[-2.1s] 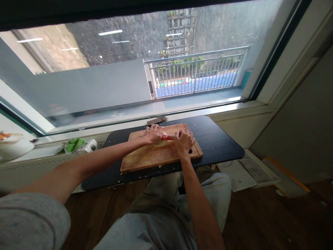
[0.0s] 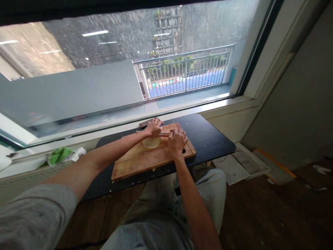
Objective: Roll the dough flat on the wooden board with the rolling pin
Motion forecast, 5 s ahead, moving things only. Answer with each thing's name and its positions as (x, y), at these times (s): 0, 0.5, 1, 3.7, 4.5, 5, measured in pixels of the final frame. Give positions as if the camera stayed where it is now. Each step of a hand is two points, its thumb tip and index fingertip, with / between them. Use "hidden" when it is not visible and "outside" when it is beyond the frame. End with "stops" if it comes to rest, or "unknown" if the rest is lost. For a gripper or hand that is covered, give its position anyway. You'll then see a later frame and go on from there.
wooden rolling pin with red label: (160, 134) (158, 136) (158, 136) (159, 136) (156, 140) (157, 140)
left hand: (162, 127)/(163, 124) (159, 134)/(161, 129) (161, 129)/(161, 131) (160, 132)/(159, 132) unknown

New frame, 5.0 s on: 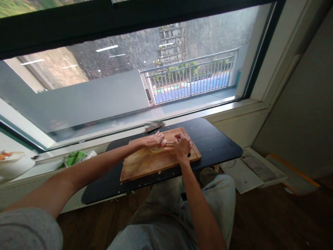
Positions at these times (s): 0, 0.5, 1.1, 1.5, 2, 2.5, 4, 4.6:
wooden rolling pin with red label: (162, 144) (161, 149) (162, 148) (161, 148) (159, 147) (158, 145) (160, 134) (159, 146)
left hand: (166, 142)/(165, 140) (162, 146)/(163, 143) (162, 143)/(163, 140) (165, 143)/(166, 137) (167, 145)/(166, 139) (151, 126)/(157, 127) (147, 129)/(148, 128) (152, 131)/(152, 139)
right hand: (178, 139)/(174, 137) (179, 138)/(175, 136) (179, 141)/(175, 137) (180, 142)/(174, 137) (175, 139)/(172, 140) (167, 146)/(166, 144) (165, 141)/(167, 135) (173, 136)/(173, 143)

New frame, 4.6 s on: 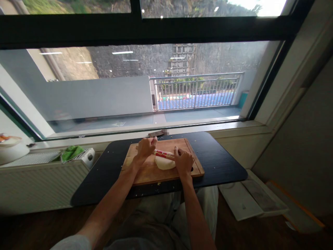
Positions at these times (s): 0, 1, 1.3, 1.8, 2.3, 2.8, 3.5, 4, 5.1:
wooden rolling pin with red label: (161, 153) (165, 154) (165, 156) (163, 158) (164, 159) (165, 158) (165, 152) (165, 149) (166, 154)
left hand: (156, 137)/(154, 144) (159, 148)/(158, 150) (159, 149)/(157, 153) (150, 149)/(149, 154) (153, 155)/(151, 155) (154, 152)/(153, 148) (152, 145)/(153, 144) (157, 143)/(155, 139) (155, 148)/(155, 147)
right hand: (177, 146)/(175, 153) (181, 150)/(180, 152) (174, 147)/(172, 147) (171, 146)/(175, 153) (175, 151)/(175, 145) (176, 148)/(173, 143) (175, 140)/(176, 144) (173, 138)/(174, 140) (170, 145)/(171, 143)

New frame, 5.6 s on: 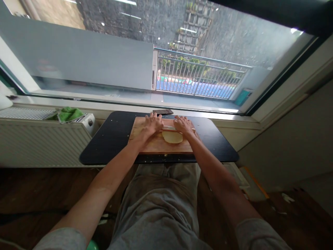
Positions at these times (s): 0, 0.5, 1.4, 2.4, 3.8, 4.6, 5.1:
right hand: (176, 121)/(175, 118) (176, 123)/(175, 117) (177, 119)/(176, 117) (176, 118)/(175, 116) (177, 125)/(177, 120) (178, 126)/(177, 119) (181, 127)/(179, 125)

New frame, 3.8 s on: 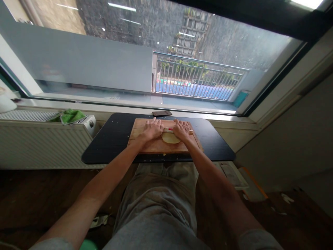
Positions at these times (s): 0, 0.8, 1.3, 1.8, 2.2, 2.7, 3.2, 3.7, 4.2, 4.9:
wooden rolling pin with red label: (169, 130) (169, 130) (171, 130) (171, 129) (171, 133) (170, 130) (171, 131) (171, 135) (171, 138) (170, 142)
left hand: (162, 126)/(161, 123) (164, 127)/(162, 126) (164, 125)/(162, 125) (164, 125)/(162, 126) (164, 130)/(162, 127) (163, 124)/(163, 122) (164, 125)/(162, 127) (164, 132)/(163, 132) (162, 137)/(164, 133) (156, 142)/(164, 138)
right hand: (176, 126)/(175, 121) (176, 127)/(176, 121) (179, 128)/(178, 127) (181, 125)/(179, 121) (183, 132)/(181, 133) (181, 125)/(179, 124) (181, 128)/(180, 124) (183, 133)/(180, 132) (185, 137)/(183, 132) (189, 145)/(183, 137)

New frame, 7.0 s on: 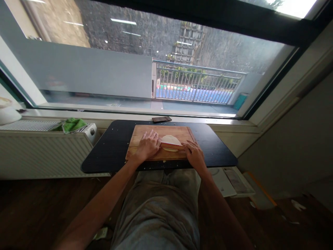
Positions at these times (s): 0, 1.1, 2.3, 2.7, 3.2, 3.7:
wooden rolling pin with red label: (170, 146) (170, 147) (170, 139) (169, 142) (180, 134) (183, 127)
left hand: (160, 140)/(160, 136) (160, 141)/(158, 137) (160, 135)/(161, 129) (159, 137)/(160, 135) (160, 133)/(162, 132) (170, 139)/(164, 137)
right hand: (184, 144)/(179, 143) (184, 144)/(181, 142) (181, 132)/(179, 126) (180, 140)/(177, 134) (195, 140)/(192, 135) (191, 138)/(190, 132)

